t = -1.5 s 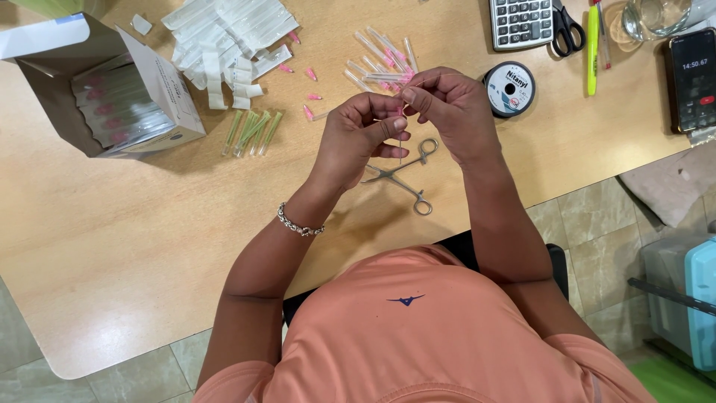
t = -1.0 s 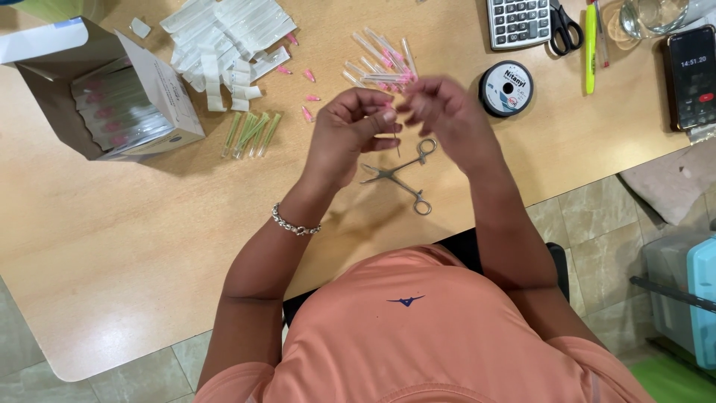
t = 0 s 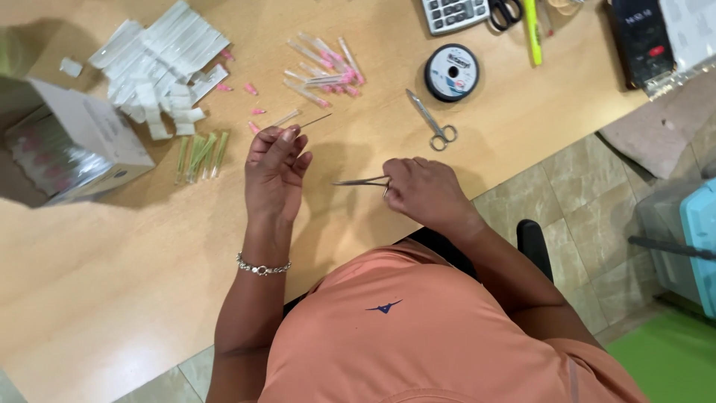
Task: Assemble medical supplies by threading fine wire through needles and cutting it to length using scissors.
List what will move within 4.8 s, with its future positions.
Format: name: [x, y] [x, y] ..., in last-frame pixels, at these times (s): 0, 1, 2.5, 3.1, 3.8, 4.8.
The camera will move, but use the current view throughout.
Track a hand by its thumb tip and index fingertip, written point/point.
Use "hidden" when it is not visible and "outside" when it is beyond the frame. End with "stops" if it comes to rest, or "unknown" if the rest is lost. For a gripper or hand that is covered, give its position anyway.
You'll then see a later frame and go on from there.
curved steel forceps: [369, 182] [344, 170] [345, 170] [345, 168] [345, 169] [333, 188]
thin metal needle: [314, 121] [347, 129] [343, 127] [340, 124] [345, 128] [349, 156]
pink plastic needle hub: [295, 130] [323, 140] [318, 142] [321, 141] [324, 140] [341, 157]
left hand: [290, 132]/[281, 134] [320, 142]/[312, 139] [315, 143]/[322, 144] [321, 137]/[325, 139] [323, 139]/[327, 140] [334, 154]/[341, 156]
right hand: [390, 197]/[394, 175] [342, 209]/[350, 200] [350, 208]/[357, 203] [358, 204]/[353, 204] [355, 210]/[353, 207] [351, 156]/[352, 144]

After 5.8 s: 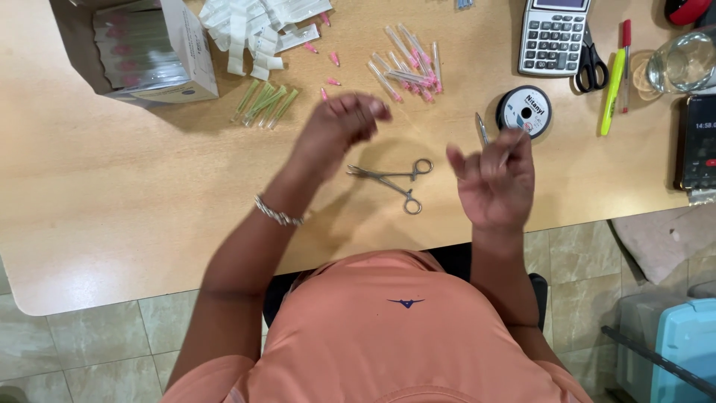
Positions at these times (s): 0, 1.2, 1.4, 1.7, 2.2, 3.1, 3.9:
thin metal needle: [505, 157] [432, 177] [430, 166] [426, 146] [411, 138] [403, 148] [407, 143]
left hand: [381, 106]/[383, 110] [312, 39]/[307, 30] [318, 47]/[322, 40] [421, 135]/[429, 118] [404, 145]/[408, 140] [405, 148]/[409, 140] [405, 150]/[407, 143]
right hand: [488, 163]/[501, 147] [439, 179]/[438, 178] [470, 178]/[468, 192] [448, 146]/[451, 144] [434, 139]/[440, 125] [424, 116]/[421, 117] [416, 121]/[417, 127]

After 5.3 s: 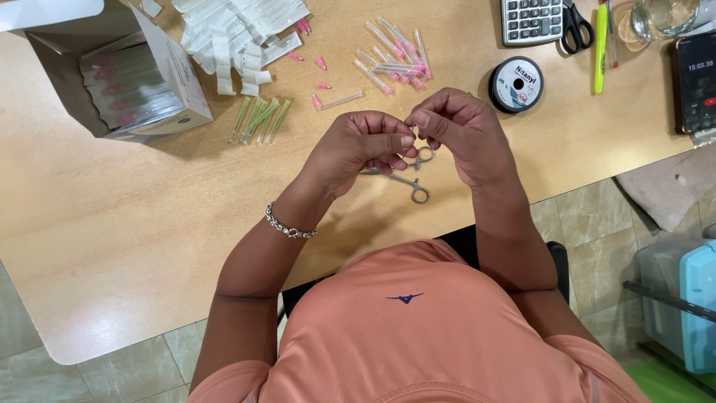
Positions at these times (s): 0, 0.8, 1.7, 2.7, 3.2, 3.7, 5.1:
curved steel forceps: [393, 176] [393, 176] [393, 176] [402, 172] [434, 159] [412, 159] [411, 158]
thin metal needle: [411, 137] [411, 137] [411, 137] [386, 132] [375, 126] [401, 136] [400, 134]
fine yellowish thread: [414, 128] [415, 128] [417, 126] [378, 102] [384, 108] [379, 104] [374, 98]
left hand: [413, 143]/[413, 137] [414, 144]/[413, 139] [414, 146]/[414, 139] [382, 136]/[380, 126] [376, 136]/[371, 125] [402, 142]/[398, 133] [397, 142]/[397, 135]
right hand: [417, 114]/[419, 117] [415, 116]/[417, 118] [422, 108]/[423, 112] [431, 194]/[418, 164] [423, 205]/[430, 177] [456, 186]/[396, 195] [435, 191]/[412, 201]

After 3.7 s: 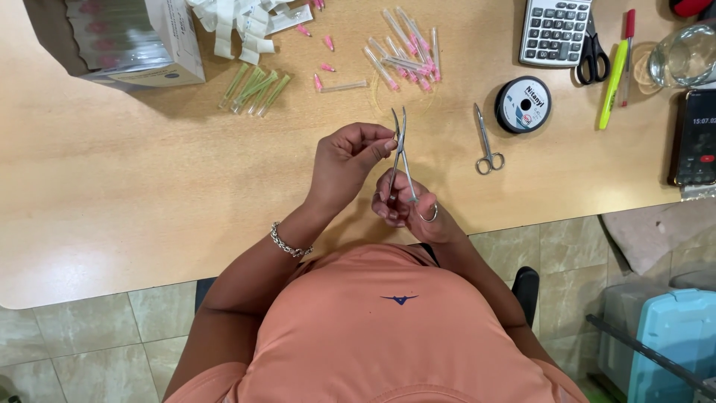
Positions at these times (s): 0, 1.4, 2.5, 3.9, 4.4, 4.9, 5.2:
right hand: [441, 198]/[380, 195] [418, 199]/[395, 204] [443, 188]/[383, 202] [424, 192]/[396, 203] [431, 185]/[396, 204] [429, 192]/[394, 207] [439, 188]/[381, 205]

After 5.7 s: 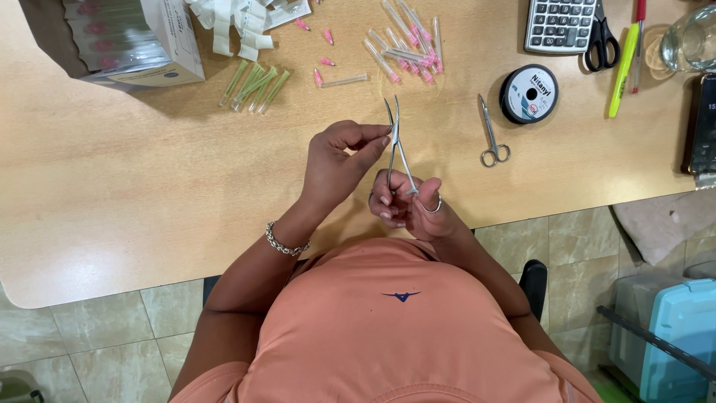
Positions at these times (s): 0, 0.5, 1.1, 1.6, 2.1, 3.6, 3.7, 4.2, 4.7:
curved steel forceps: [398, 152] [398, 152] [398, 153] [402, 174] [401, 173] [391, 166] stops
thin metal needle: [390, 132] [388, 131] [387, 133] [378, 140] [377, 140] [342, 100] [340, 103] [334, 105] [355, 102]
fine yellowish thread: [380, 87] [378, 88] [378, 91] hidden hidden [377, 88] [376, 89] [374, 95] [372, 100]
left hand: [387, 142]/[389, 130] [384, 141]/[386, 129] [382, 140]/[385, 137] [375, 143]/[381, 133] [373, 144]/[381, 134] [342, 111]/[342, 100] [339, 114]/[339, 104] [335, 113]/[334, 107] [354, 112]/[353, 105]
right hand: [445, 179]/[384, 200] [424, 183]/[397, 201] [425, 185]/[396, 202] [399, 221]/[406, 213] [397, 217]/[409, 213] [407, 205]/[414, 159] [409, 203]/[412, 159] [332, 93]/[338, 92] [360, 77]/[368, 78]

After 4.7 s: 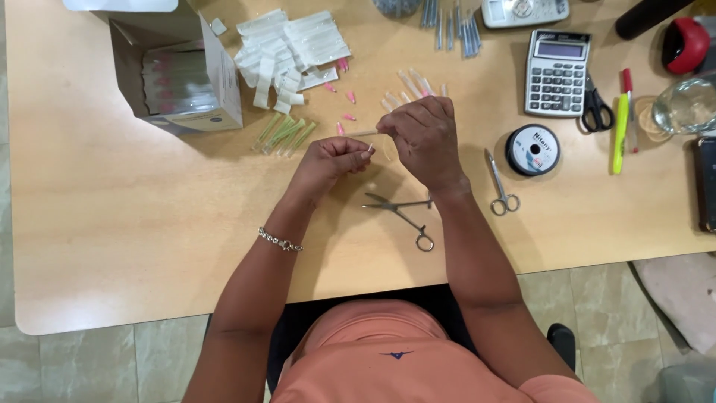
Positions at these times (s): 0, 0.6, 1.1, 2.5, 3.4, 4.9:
thin metal needle: [370, 148] [357, 134] [364, 136] [376, 146] [364, 134] [352, 130]
fine yellowish thread: [386, 146] hidden hidden [380, 139] [372, 133] [358, 134]
left hand: [369, 156]/[369, 151] [347, 125]/[348, 102] [356, 137]/[357, 111] [375, 159]/[381, 137] [367, 146]/[368, 123] [356, 137]/[354, 120]
right hand: [376, 124]/[382, 126] [360, 144]/[363, 142] [369, 135]/[371, 137] [377, 127]/[376, 132] [377, 127]/[377, 130] [369, 139]/[365, 137]

